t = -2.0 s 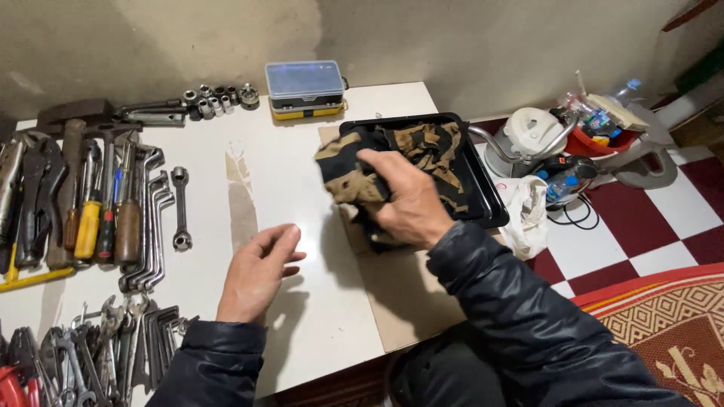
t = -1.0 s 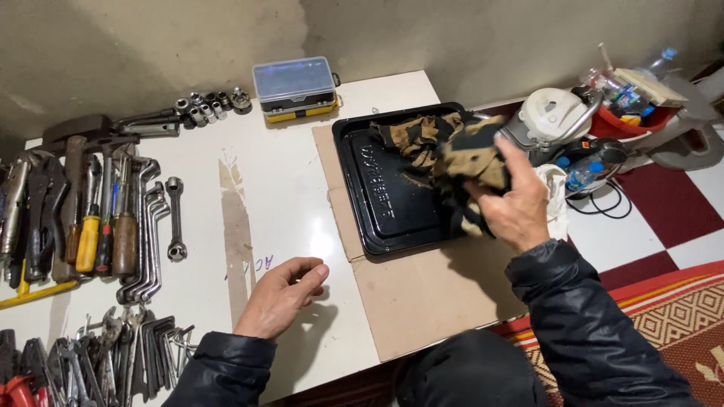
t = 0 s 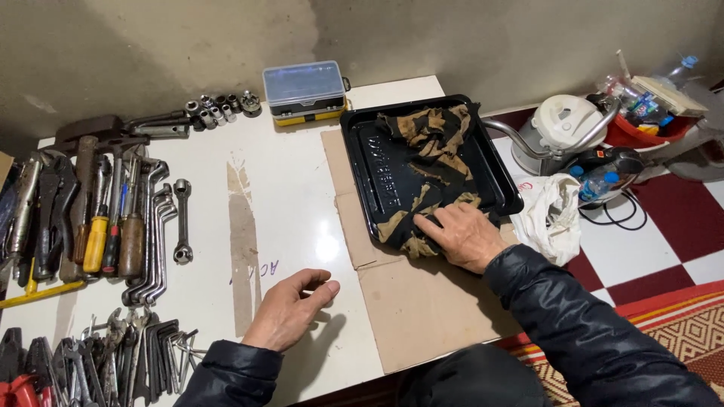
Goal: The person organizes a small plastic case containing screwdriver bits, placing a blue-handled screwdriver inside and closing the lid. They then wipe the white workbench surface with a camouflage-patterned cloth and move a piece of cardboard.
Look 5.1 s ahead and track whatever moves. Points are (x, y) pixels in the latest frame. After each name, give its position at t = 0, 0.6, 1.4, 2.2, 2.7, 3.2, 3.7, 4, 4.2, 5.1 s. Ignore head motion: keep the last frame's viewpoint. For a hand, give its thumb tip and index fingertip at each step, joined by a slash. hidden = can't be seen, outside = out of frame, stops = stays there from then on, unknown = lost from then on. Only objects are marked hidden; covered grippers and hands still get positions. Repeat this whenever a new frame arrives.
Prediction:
camouflage wiping cloth: (421, 224) (419, 217) (419, 240) (419, 240) (419, 240) (419, 240) (419, 240) (419, 240) (417, 246) (364, 331)
creased cardboard sheet: (421, 277) (421, 277) (425, 296) (437, 292) (398, 321) stops
left hand: (335, 283)/(332, 279) (335, 285)/(329, 280) (363, 246)/(343, 246) (379, 241)/(359, 242) (375, 243)/(360, 237) (398, 304)/(393, 288) (426, 352)/(414, 333) (421, 342)/(410, 341) (415, 314)/(408, 294) (291, 246)/(288, 231)
right hand: (447, 232)/(418, 216) (454, 240)/(426, 200) (507, 264)/(529, 257) (525, 262)/(549, 255) (524, 254)/(544, 242) (479, 221)/(460, 204) (464, 219)/(444, 211) (441, 261)/(451, 233) (455, 267)/(460, 253) (394, 337)/(375, 325)

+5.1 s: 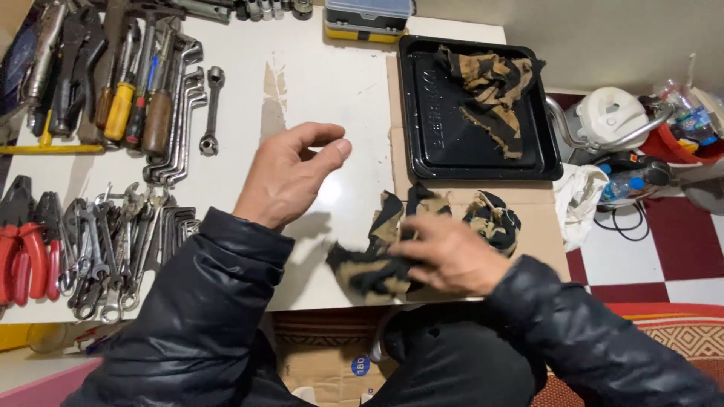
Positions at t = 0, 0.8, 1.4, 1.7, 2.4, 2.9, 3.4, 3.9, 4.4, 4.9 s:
camouflage wiping cloth: (385, 251) (384, 175) (344, 112) (397, 33) (341, 192) (340, 111) (325, 116) (331, 153) (348, 75) (350, 158)
left hand: (347, 143)/(341, 131) (313, 137)/(311, 131) (306, 136)/(305, 129) (301, 137)/(308, 129) (295, 126)/(297, 121) (288, 128)/(289, 123) (286, 126)/(288, 120) (276, 116)/(276, 107) (202, 85)/(209, 79) (229, 95)/(236, 91)
right hand: (411, 264)/(395, 249) (412, 178)/(396, 147) (384, 116)/(366, 87) (413, 18)/outside (363, 200)/(340, 172) (372, 126)/(346, 88) (325, 137)/(310, 118) (273, 182)/(261, 167) (365, 105)/(359, 71) (374, 173)/(352, 152)

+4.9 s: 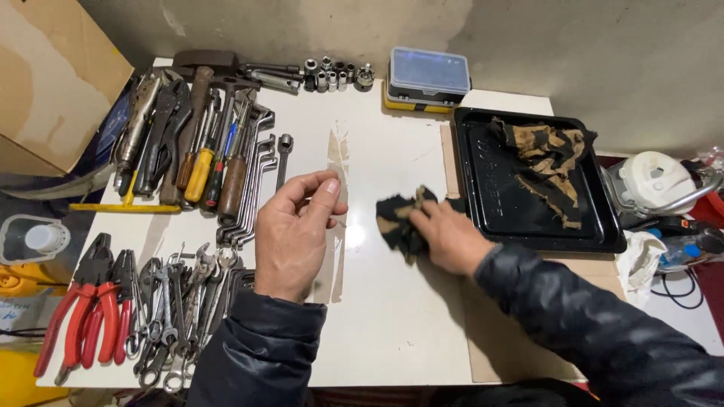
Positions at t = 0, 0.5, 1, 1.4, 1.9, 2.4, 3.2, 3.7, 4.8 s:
camouflage wiping cloth: (405, 222) (386, 162) (415, 145) (490, 164) (547, 184) (529, 216) (542, 218) stops
black baking tray: (535, 181) (535, 181) (535, 181) (535, 181) (535, 181) (535, 181) (535, 181) (535, 181) (578, 194)
left hand: (333, 184)/(333, 176) (345, 193)/(347, 187) (353, 200)/(354, 192) (366, 206)/(366, 197) (380, 213)/(377, 205) (388, 217)/(384, 211) (391, 224)/(384, 222) (391, 231)/(384, 227) (472, 380)/(473, 337)
right hand: (433, 240)/(411, 218) (417, 184)/(401, 150) (438, 163)/(430, 128) (521, 167)/(519, 128) (572, 201)/(574, 166) (582, 237)/(592, 221) (629, 294)/(616, 285) (649, 278)/(633, 291) (575, 237)/(574, 243)

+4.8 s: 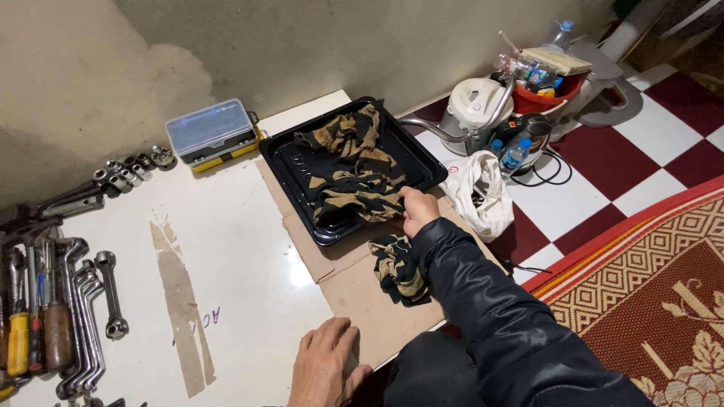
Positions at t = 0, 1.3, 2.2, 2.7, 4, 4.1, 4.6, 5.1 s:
camouflage wiping cloth: (356, 194) (543, 175) (573, 309) (571, 319) (547, 345) stops
knotted camouflage cloth bundle: (398, 269) (398, 269) (398, 269) (398, 269) (432, 257) (461, 242) (494, 197) (488, 155)
black baking tray: (351, 170) (560, 152) (591, 301) (589, 315) (553, 331) stops
creased cardboard sheet: (356, 260) (356, 260) (356, 260) (356, 260) (356, 260) (375, 229) (389, 206) (369, 166)
left hand: (370, 367)/(355, 329) (369, 365)/(357, 325) (368, 364)/(346, 323) (365, 364)/(346, 324) (354, 325)/(334, 319) (354, 321)/(330, 320) (356, 310)/(356, 307) (251, 210)/(236, 198)
right hand: (402, 193)/(407, 198) (591, 209)/(581, 199) (597, 360)/(595, 352) (584, 368)/(582, 364) (442, 267)/(447, 247) (464, 256)/(481, 238) (509, 217)/(521, 187) (499, 175)/(510, 146)

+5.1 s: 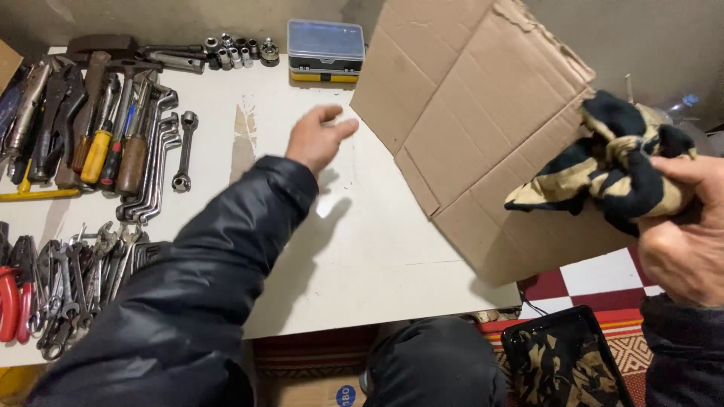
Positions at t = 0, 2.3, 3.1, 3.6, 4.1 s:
knotted camouflage cloth bundle: (620, 164) (638, 157) (610, 143) (582, 144) (425, 246)
creased cardboard sheet: (486, 130) (433, 92) (402, 96) (374, 102) (327, 105)
left hand: (356, 124)/(341, 109) (330, 53)/(313, 42) (261, 68)/(191, 84) (219, 95)/(134, 106) (171, 107)/(105, 140)
right hand: (624, 186)/(657, 161) (601, 218)/(620, 175) (620, 189)/(618, 147) (625, 153)/(641, 120) (441, 250)/(437, 240)

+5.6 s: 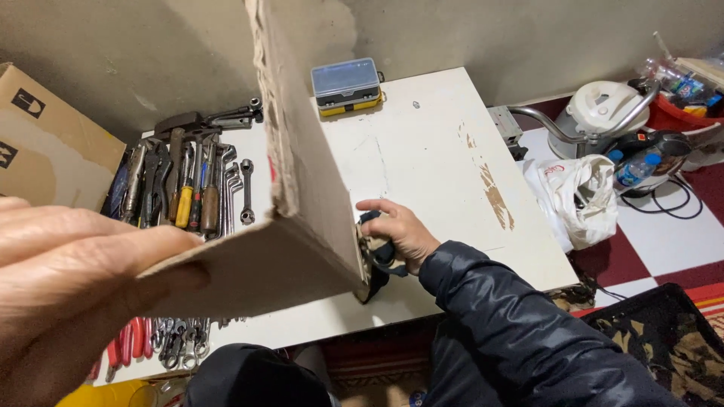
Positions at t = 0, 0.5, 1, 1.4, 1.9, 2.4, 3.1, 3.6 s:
knotted camouflage cloth bundle: (379, 251) (382, 253) (433, 210) (484, 222) (447, 236) (436, 258) (512, 248) (503, 264)
creased cardboard sheet: hidden hidden (280, 112) (316, 154) (304, 172) (359, 150) (461, 150) (466, 181)
right hand: (364, 229)/(356, 209) (366, 222)/(361, 204) (448, 153)/(434, 140) (478, 167)/(478, 137) (429, 182)/(429, 179) (439, 191)/(433, 182) (507, 200)/(508, 179) (497, 226)/(509, 212)

